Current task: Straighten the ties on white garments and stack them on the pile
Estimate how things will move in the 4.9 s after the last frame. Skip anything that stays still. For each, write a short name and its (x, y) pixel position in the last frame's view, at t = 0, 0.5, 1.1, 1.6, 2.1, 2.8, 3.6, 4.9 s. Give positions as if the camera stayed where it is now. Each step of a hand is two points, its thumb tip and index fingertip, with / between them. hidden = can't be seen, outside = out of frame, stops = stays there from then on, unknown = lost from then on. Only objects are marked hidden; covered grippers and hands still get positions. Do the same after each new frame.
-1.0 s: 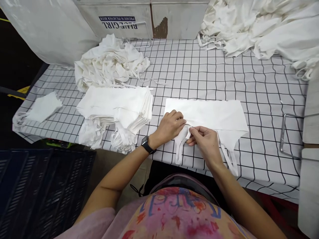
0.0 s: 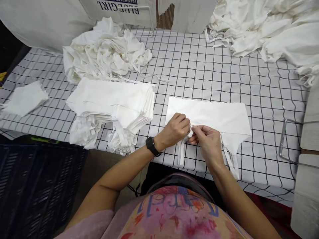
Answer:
white garment with straps: (208, 119) (208, 120) (208, 120) (209, 119) (210, 120) (210, 120) (223, 120) hidden
left hand: (188, 124)/(185, 131) (187, 124)/(185, 131) (174, 138)/(187, 137) (191, 145)/(195, 131) (192, 142)/(195, 131) (174, 110)/(173, 99) (177, 98)/(173, 95) unknown
right hand: (191, 127)/(191, 132) (187, 127)/(192, 136) (230, 156)/(227, 154) (224, 136)/(219, 123) (220, 141)/(215, 126) (240, 109)/(243, 110) (280, 104)/(281, 102) unknown

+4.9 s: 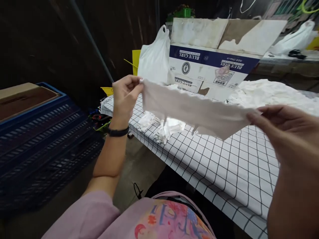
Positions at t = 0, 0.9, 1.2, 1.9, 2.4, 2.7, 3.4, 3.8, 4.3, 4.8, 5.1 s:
white garment with straps: (194, 112) (168, 111) stops
white garment with straps: hidden hidden hidden hidden hidden hidden (171, 102) (178, 95) (211, 93) (223, 152) (221, 155)
left hand: (145, 84)/(144, 81) (151, 101)/(154, 99) (152, 101)/(154, 99) (154, 102)/(155, 101) (157, 101)/(159, 99) (171, 102)/(172, 100) (168, 104)/(170, 103) (175, 93)/(174, 94) (215, 85)/(209, 89) (220, 142)/(221, 139) (209, 149)/(211, 146)
right hand: (244, 114)/(252, 110) (185, 111)/(186, 114) (185, 112)/(186, 115) (187, 113)/(187, 115) (181, 117)/(180, 118) (188, 121)/(186, 121) (171, 102)/(172, 101) (183, 90)/(183, 90) (234, 82)/(232, 85) (250, 150)/(249, 150) (238, 161)/(236, 156)

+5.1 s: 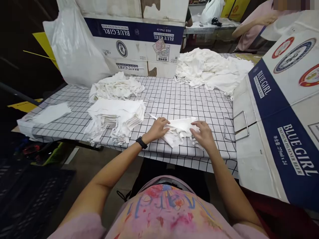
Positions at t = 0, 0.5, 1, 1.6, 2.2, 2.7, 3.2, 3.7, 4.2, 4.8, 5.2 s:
white garment with straps: (179, 129) (180, 130) (178, 132) (184, 127) (180, 130) (179, 128) (176, 129) (182, 128) (191, 114) (191, 111) (182, 131)
left hand: (169, 128)/(170, 125) (171, 126)/(172, 128) (160, 117)/(158, 119) (167, 103)/(165, 104) (163, 138)/(164, 138) (151, 120)/(157, 124) (148, 115)/(156, 116) (145, 109)/(151, 113) (152, 109)/(147, 113) (131, 86)/(129, 88) (91, 72)/(87, 72)
right hand: (191, 128)/(190, 125) (187, 126)/(186, 128) (196, 123)/(196, 125) (205, 112)/(204, 113) (194, 147)/(193, 144) (193, 142)/(191, 142) (184, 146)/(184, 143) (202, 124)/(203, 125) (217, 99)/(218, 104) (251, 99)/(251, 100) (266, 107)/(264, 111)

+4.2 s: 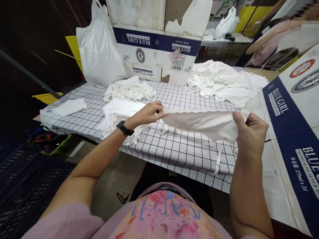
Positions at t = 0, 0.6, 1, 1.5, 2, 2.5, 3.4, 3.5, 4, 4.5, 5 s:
white garment with straps: (204, 123) (210, 122) (205, 140) (190, 136) (185, 137) (182, 133) (184, 130) (185, 129) (183, 127) (185, 126) (182, 128)
left hand: (167, 114)/(161, 117) (156, 92)/(153, 94) (139, 81)/(133, 80) (164, 119)/(158, 122) (161, 116)/(159, 115) (160, 116)/(163, 113) (163, 115)/(165, 112) (163, 114)/(164, 111) (163, 114)/(166, 111) (166, 115)/(167, 110) (173, 127)/(174, 118)
right hand: (233, 112)/(232, 117) (272, 117)/(272, 117) (291, 128)/(286, 130) (223, 133)/(225, 137) (218, 127)/(221, 131) (209, 123)/(207, 126) (209, 122)/(209, 121) (209, 122)/(210, 121) (203, 120)/(206, 115) (208, 124)/(207, 118) (203, 134)/(204, 127)

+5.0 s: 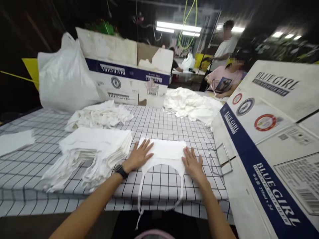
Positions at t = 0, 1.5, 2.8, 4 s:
left hand: (154, 152)/(154, 142) (187, 158)/(189, 150) (184, 186)/(186, 175) (175, 182)/(186, 174)

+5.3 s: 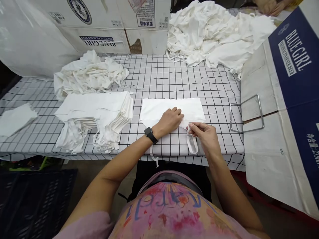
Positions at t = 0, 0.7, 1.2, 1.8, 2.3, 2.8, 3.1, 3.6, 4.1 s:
right hand: (189, 123)/(188, 125) (186, 120)/(186, 123) (186, 116)/(186, 119) stops

